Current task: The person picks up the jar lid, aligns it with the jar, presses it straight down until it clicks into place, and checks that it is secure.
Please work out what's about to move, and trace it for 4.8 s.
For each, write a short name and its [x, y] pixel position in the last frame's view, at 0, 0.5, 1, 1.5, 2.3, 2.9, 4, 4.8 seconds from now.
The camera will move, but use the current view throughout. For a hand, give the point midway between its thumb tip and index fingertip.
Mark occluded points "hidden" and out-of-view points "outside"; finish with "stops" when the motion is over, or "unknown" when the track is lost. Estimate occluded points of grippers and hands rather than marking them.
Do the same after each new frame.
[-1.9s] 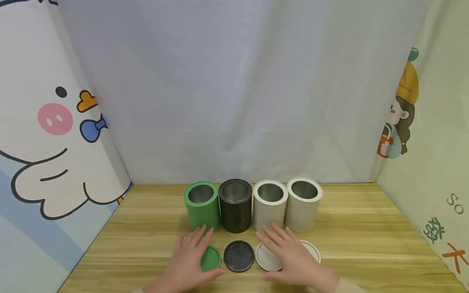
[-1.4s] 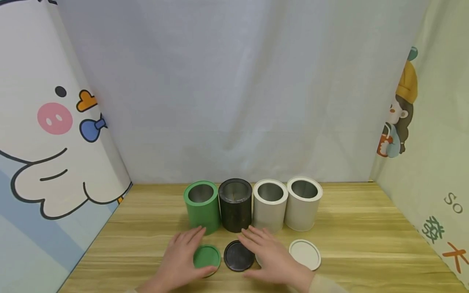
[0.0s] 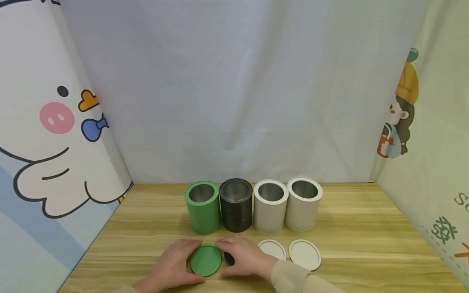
green jar lid: [206, 260] [206, 261] [206, 260] [207, 260] [208, 251] [210, 241] [213, 229] [207, 212]
left hand: [205, 254] [203, 253] [202, 253] [203, 253] [202, 245] [203, 236] [205, 225] [199, 209]
right hand: [216, 251] [214, 251] [212, 252] [213, 250] [215, 243] [217, 235] [220, 222] [215, 206]

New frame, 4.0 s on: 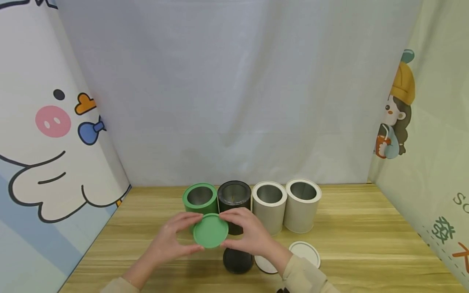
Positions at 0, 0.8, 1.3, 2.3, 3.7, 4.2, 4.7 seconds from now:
green jar lid: [210, 231] [204, 214] [202, 203] [199, 195] stops
left hand: [203, 227] [197, 212] [195, 202] [192, 193] stops
right hand: [218, 225] [213, 208] [211, 199] [209, 190] stops

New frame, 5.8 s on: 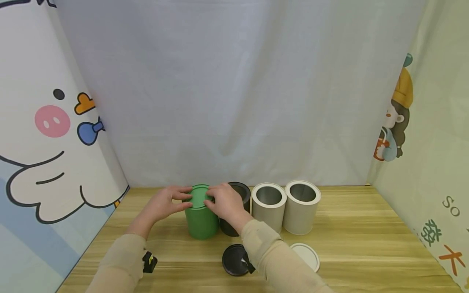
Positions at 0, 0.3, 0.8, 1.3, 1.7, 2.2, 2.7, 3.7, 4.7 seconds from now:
right hand: [204, 195] [204, 195] [204, 195] [205, 196] [205, 196] [205, 196] [207, 198] [215, 207] [233, 231]

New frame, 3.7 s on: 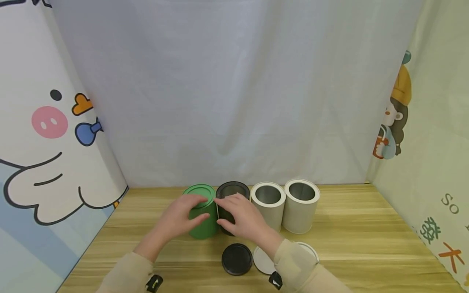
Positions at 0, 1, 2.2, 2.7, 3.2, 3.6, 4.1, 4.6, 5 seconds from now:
left hand: [208, 204] [222, 227] [228, 249] [229, 251] [229, 252] stops
right hand: [214, 207] [232, 230] [242, 248] [242, 251] [242, 251] [240, 253] stops

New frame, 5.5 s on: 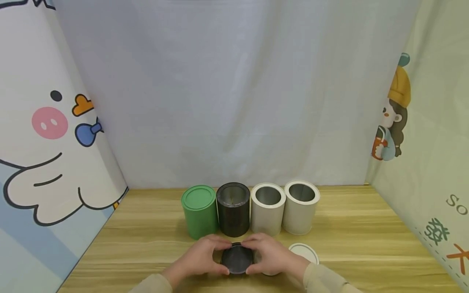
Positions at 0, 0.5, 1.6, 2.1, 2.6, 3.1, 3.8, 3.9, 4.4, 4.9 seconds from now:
black jar lid: [237, 258] [237, 250] [237, 227] [237, 219] [236, 209] [235, 202] [235, 196] stops
left hand: [229, 251] [229, 243] [227, 222] [227, 214] [226, 205] [226, 200] [226, 195] [225, 194] stops
right hand: [240, 250] [241, 243] [242, 222] [243, 213] [243, 203] [244, 197] [243, 191] [242, 190] stops

